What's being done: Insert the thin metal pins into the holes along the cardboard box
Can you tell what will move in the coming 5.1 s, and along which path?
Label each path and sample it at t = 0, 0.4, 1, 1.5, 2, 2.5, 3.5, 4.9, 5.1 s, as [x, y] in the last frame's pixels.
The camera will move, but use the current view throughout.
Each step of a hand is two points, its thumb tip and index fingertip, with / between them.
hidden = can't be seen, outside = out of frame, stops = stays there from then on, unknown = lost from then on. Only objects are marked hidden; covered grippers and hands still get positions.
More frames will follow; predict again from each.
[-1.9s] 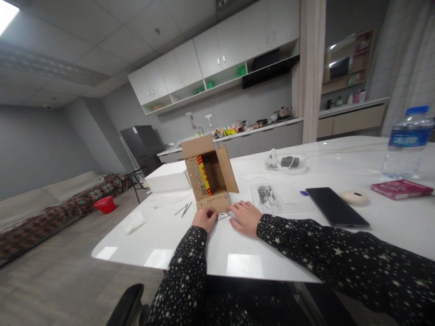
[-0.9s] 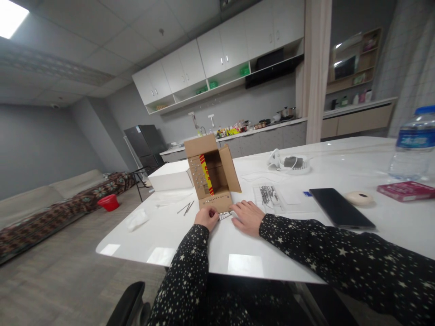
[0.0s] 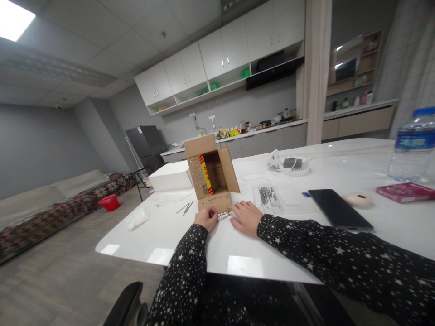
thin metal pin: [221, 214] [222, 214] [215, 204] [207, 199] [206, 199] [207, 200] [208, 200] hidden hidden
left hand: [216, 215]/[217, 216] [216, 215]/[217, 216] [213, 207]/[213, 207] [205, 201]/[203, 200] [203, 201]/[202, 200] [204, 200]/[203, 200] [207, 200]/[204, 201] [208, 206]/[207, 204] [210, 208]/[210, 207]

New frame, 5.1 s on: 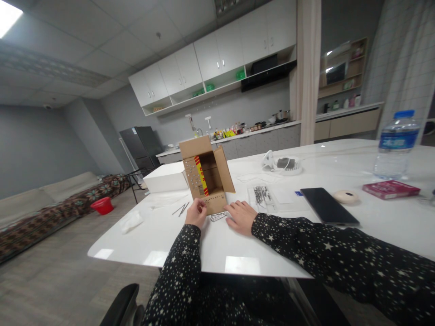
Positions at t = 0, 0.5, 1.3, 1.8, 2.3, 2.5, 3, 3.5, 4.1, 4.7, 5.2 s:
thin metal pin: hidden hidden hidden hidden hidden hidden [217, 214] [210, 203] [202, 200] stops
left hand: [205, 208]/[205, 207] [211, 214]/[210, 212] [211, 218]/[212, 214] [211, 218]/[213, 214] [211, 219]/[214, 214] [212, 219]/[214, 214] [211, 218]/[213, 213] [208, 210]/[208, 206] [200, 204]/[198, 202] stops

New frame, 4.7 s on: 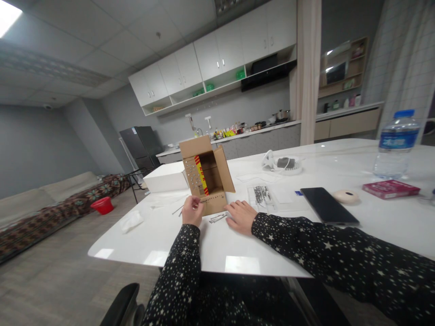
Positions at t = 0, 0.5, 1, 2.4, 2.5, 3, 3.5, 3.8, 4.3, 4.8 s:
left hand: [201, 204]/[200, 202] [201, 202]/[201, 201] [203, 203]/[203, 201] [211, 215]/[211, 214] [211, 216]/[212, 215] [212, 217]/[213, 217] [214, 217]/[213, 218] [214, 216]/[213, 217] [214, 215]/[213, 216] [213, 212]/[212, 211]

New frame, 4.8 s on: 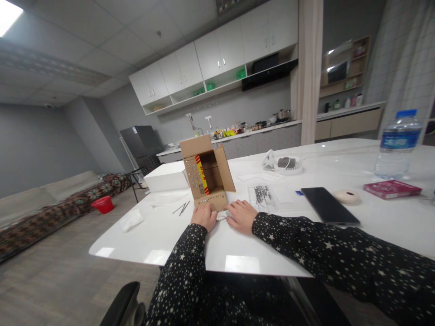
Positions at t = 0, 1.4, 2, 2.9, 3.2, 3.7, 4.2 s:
right hand: [228, 218]/[227, 211] [226, 222]/[224, 220] [225, 227]/[222, 225] [224, 226]/[222, 220] stops

